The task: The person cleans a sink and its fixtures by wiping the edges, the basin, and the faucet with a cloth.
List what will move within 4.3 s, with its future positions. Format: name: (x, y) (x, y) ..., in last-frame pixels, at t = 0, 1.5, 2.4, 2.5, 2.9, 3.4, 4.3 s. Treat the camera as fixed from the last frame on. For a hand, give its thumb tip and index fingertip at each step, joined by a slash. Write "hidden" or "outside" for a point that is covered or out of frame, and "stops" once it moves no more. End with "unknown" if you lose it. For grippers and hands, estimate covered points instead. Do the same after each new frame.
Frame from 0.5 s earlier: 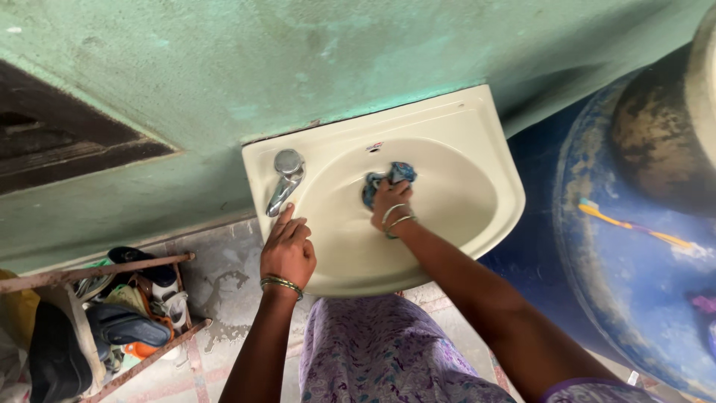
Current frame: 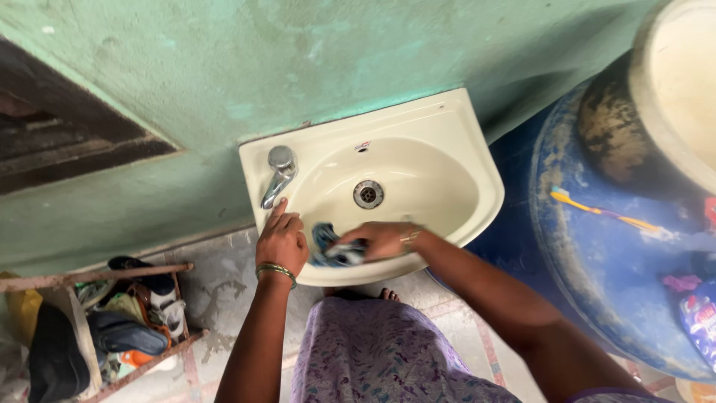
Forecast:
blue patterned cloth: (336, 246) (436, 132) (375, 180) (417, 147) (438, 135) (462, 199) (421, 199)
right hand: (364, 268)/(331, 251) (455, 148)/(444, 114) (398, 160)/(377, 147) (428, 141)/(411, 126) (445, 146)/(438, 123) (464, 211)/(474, 188) (451, 171)/(476, 155)

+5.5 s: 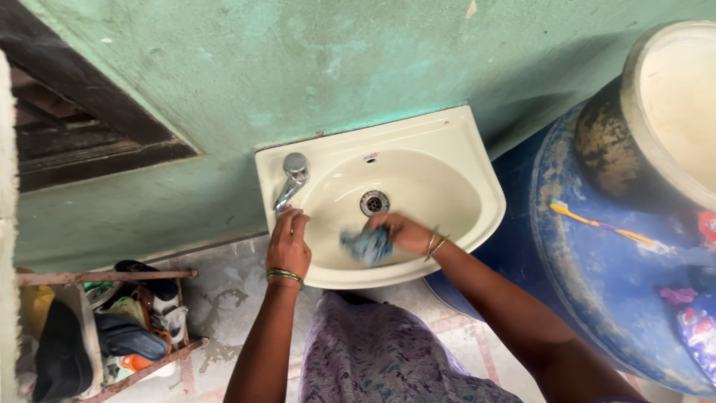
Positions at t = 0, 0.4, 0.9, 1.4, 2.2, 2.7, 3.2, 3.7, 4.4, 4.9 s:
blue patterned cloth: (368, 243) (395, 153) (312, 243) (431, 238) (395, 198) (400, 228) (464, 114) (333, 145) (417, 148) (439, 137)
left hand: (295, 236)/(306, 218) (296, 235)/(305, 214) (304, 225)/(290, 201) (295, 235)/(300, 211) (299, 233)/(305, 215) (298, 233)/(303, 228) (300, 234)/(305, 231) (300, 236)/(304, 231) (375, 189)/(398, 151) (432, 167)/(433, 140)
right hand: (392, 240)/(372, 233) (376, 174)/(393, 148) (319, 259)/(299, 247) (434, 228)/(432, 227) (415, 217)/(404, 203) (418, 234)/(397, 224) (446, 137)/(461, 114) (346, 179)/(337, 153) (439, 166)/(422, 159) (459, 153)/(447, 138)

